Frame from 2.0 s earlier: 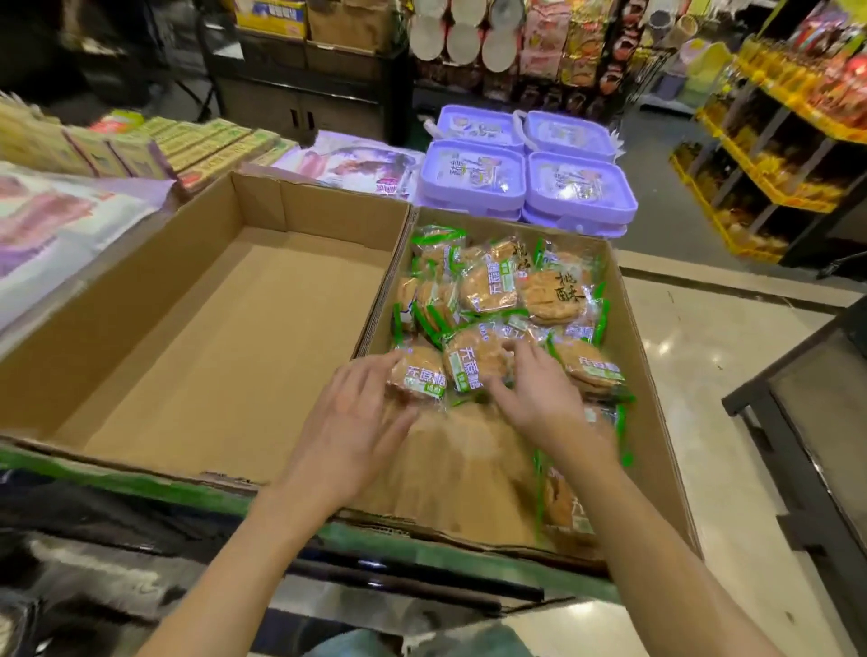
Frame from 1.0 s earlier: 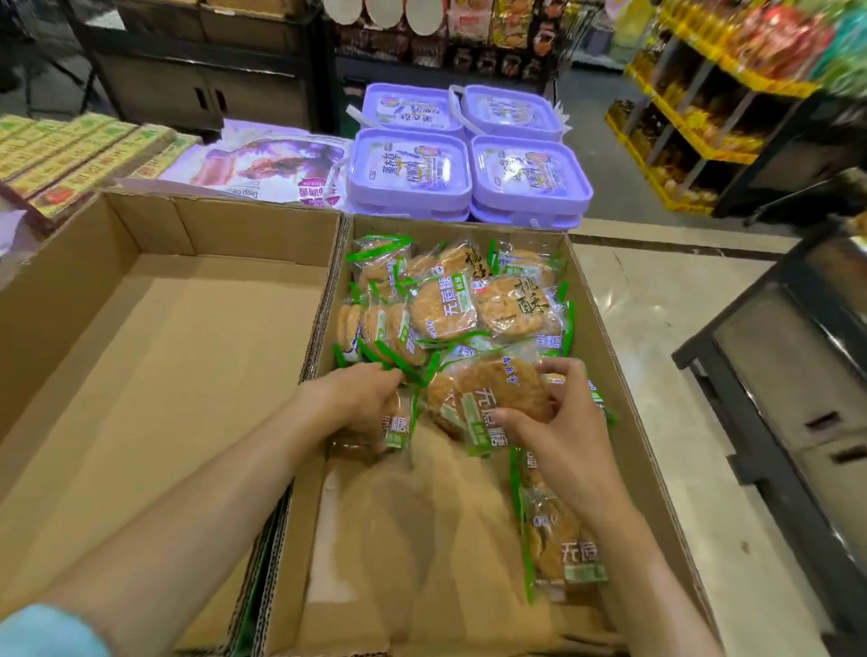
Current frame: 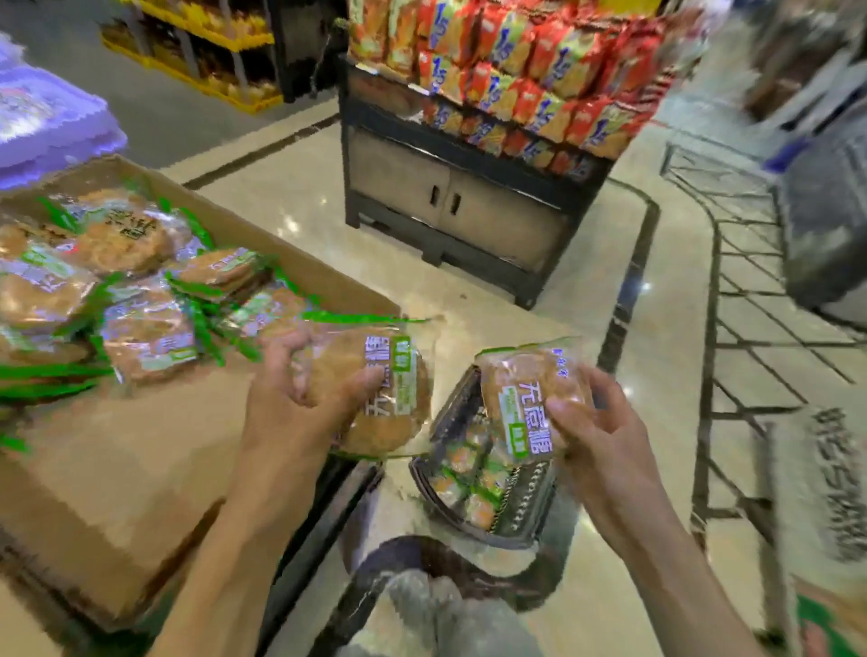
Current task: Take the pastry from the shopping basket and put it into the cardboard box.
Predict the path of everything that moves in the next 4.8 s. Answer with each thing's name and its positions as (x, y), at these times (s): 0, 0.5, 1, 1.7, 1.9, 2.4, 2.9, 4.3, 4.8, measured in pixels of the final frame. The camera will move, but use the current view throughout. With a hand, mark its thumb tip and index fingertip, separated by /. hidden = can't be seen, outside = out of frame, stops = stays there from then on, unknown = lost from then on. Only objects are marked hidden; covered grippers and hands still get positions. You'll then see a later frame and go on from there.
round pastry in green-edged clear wrapper: (368, 390) (760, 464) (673, 400) (541, 399) (517, 426) (503, 460) (495, 448) (485, 420) (506, 442)
round pastry in green-edged clear wrapper: (534, 398) (794, 530) (711, 416) (555, 399) (526, 433) (499, 463) (498, 474) stops
left hand: (386, 377)/(340, 339) (764, 460)/(735, 425) (671, 391)/(634, 380) (540, 392)/(517, 404) (518, 421)/(500, 430) (501, 455)/(488, 459) (497, 442)/(476, 445) (498, 432)/(475, 421) (556, 404)/(523, 405)
right hand: (536, 409)/(557, 368) outside (770, 397)/(772, 377) (580, 377)/(563, 366) (539, 410)/(526, 403) (508, 450)/(497, 446) (505, 425)/(491, 421) (510, 384)/(494, 375) (560, 363)/(535, 353)

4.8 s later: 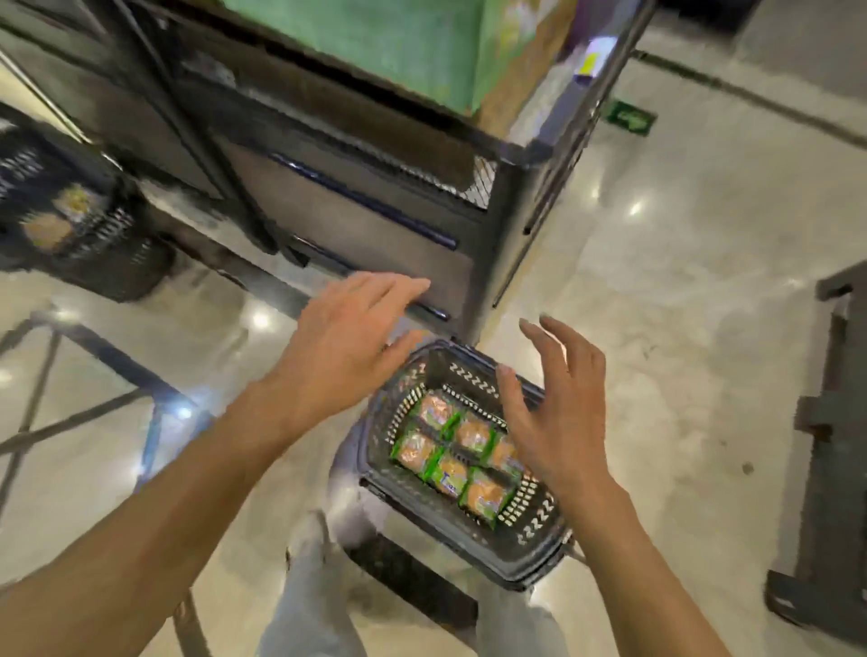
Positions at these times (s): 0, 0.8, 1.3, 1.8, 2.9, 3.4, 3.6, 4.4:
round pastry in green-edged clear wrapper: hidden outside outside outside outside outside outside (236, 511)
round pastry in green-edged clear wrapper: hidden outside outside outside outside outside (168, 186) outside
left hand: (418, 330)/(417, 284) outside outside outside outside outside outside (241, 542)/(292, 462)
right hand: (507, 365)/(523, 326) outside outside outside outside outside (87, 40)/(161, 132) outside

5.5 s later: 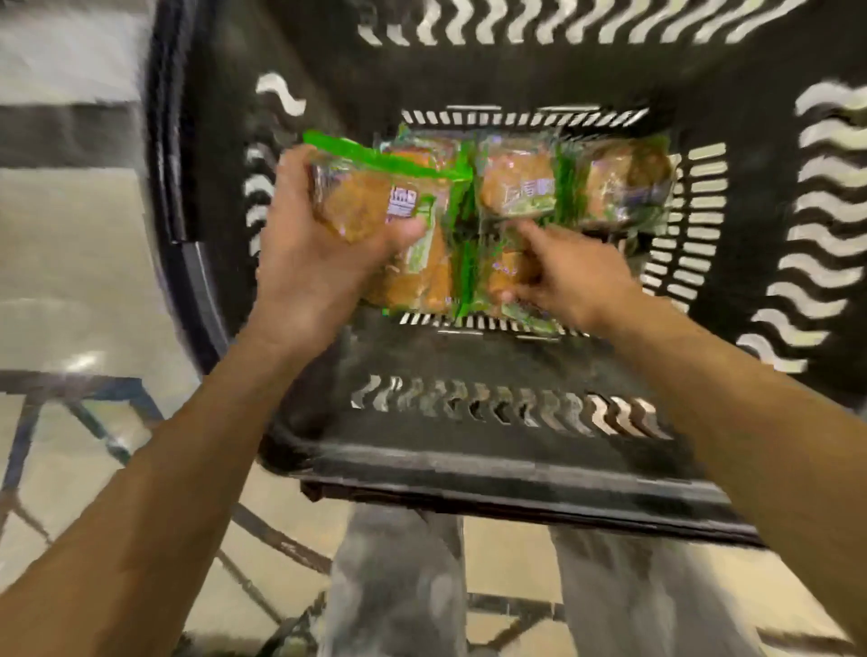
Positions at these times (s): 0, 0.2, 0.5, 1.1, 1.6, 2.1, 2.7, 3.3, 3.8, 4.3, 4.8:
round pastry in green-edged clear wrapper: (383, 224) (397, 219) (418, 214) (520, 182) (530, 182) (517, 188) stops
round pastry in green-edged clear wrapper: (518, 278) (501, 280) stops
left hand: (414, 225)/(348, 172) (429, 224)/(366, 180) (453, 227)/(397, 168) (542, 207)/(535, 129) (539, 225)/(545, 126) unknown
right hand: (497, 289)/(506, 220) (481, 297)/(479, 232) (480, 301)/(484, 238) (627, 251)/(642, 195) (622, 243)/(638, 166) unknown

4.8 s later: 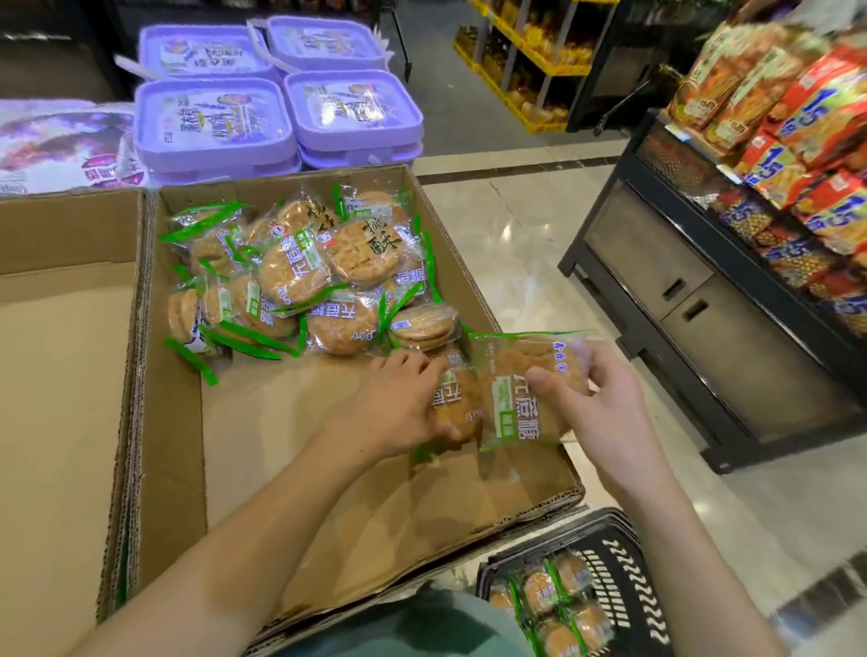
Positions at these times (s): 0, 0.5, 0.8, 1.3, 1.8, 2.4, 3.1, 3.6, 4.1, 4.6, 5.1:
round pastry in green-edged clear wrapper: (448, 400) (430, 394) (386, 468) outside outside outside (518, 617) (510, 610) stops
round pastry in green-edged clear wrapper: (532, 389) (565, 401) (581, 465) outside outside outside (583, 649) (563, 651) outside outside outside
left hand: (464, 429)/(448, 354) (449, 417)/(415, 363) (459, 506)/(342, 411) outside outside outside (526, 626)/(510, 594) (516, 624)/(503, 586) outside stops
right hand: (527, 375)/(546, 355) (573, 388)/(580, 369) (593, 463)/(592, 419) outside outside outside (580, 652)/(577, 626) outside/(551, 627) outside/(512, 651) outside/(502, 642) outside/(507, 641)

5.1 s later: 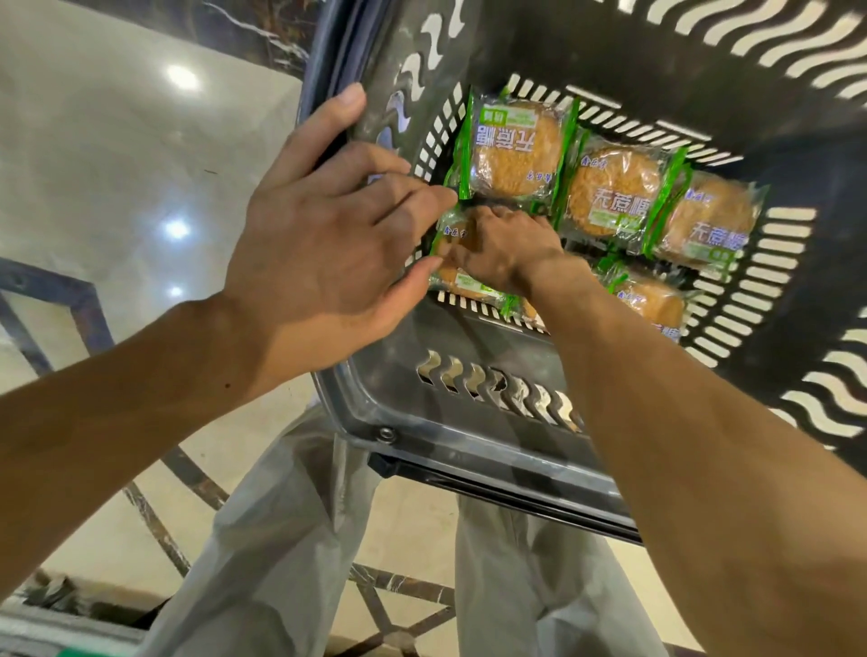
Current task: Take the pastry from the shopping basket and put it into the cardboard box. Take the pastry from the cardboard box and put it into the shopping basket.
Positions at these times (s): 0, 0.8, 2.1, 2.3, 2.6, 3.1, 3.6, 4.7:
left hand: (429, 231)/(422, 169) (414, 237)/(418, 198) unknown
right hand: (439, 242)/(474, 215) (468, 267)/(487, 198) unknown

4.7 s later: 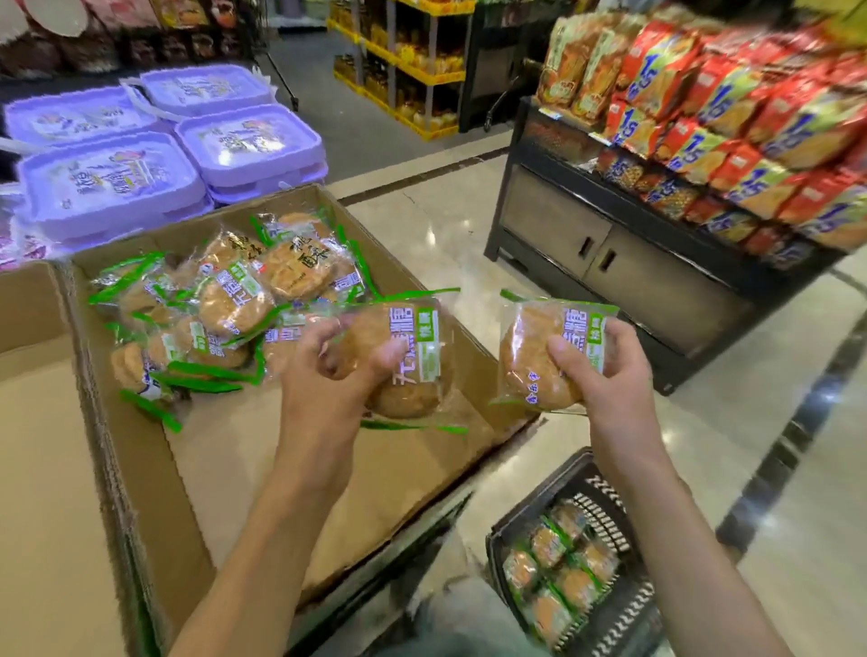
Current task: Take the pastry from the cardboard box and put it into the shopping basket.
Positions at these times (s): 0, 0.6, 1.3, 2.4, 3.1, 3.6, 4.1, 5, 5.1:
round pastry in green-edged clear wrapper: (553, 354) outside outside (634, 559) (604, 560) (611, 557) stops
round pastry in green-edged clear wrapper: (393, 359) outside outside (633, 578) (592, 591) (596, 530) (579, 512) (639, 506) (639, 506)
left hand: (409, 344)/(364, 316) outside outside (627, 569)/(612, 579) (589, 581)/(568, 590) (602, 529)/(581, 518) (585, 516)/(563, 494) (646, 501)/(613, 497) (680, 512)/(639, 510)
right hand: (552, 342)/(574, 320) outside outside (637, 568)/(618, 552) (607, 562)/(588, 547) (625, 488)/(610, 479) (611, 482)/(596, 463) (660, 472)/(633, 454) (695, 480)/(659, 463)

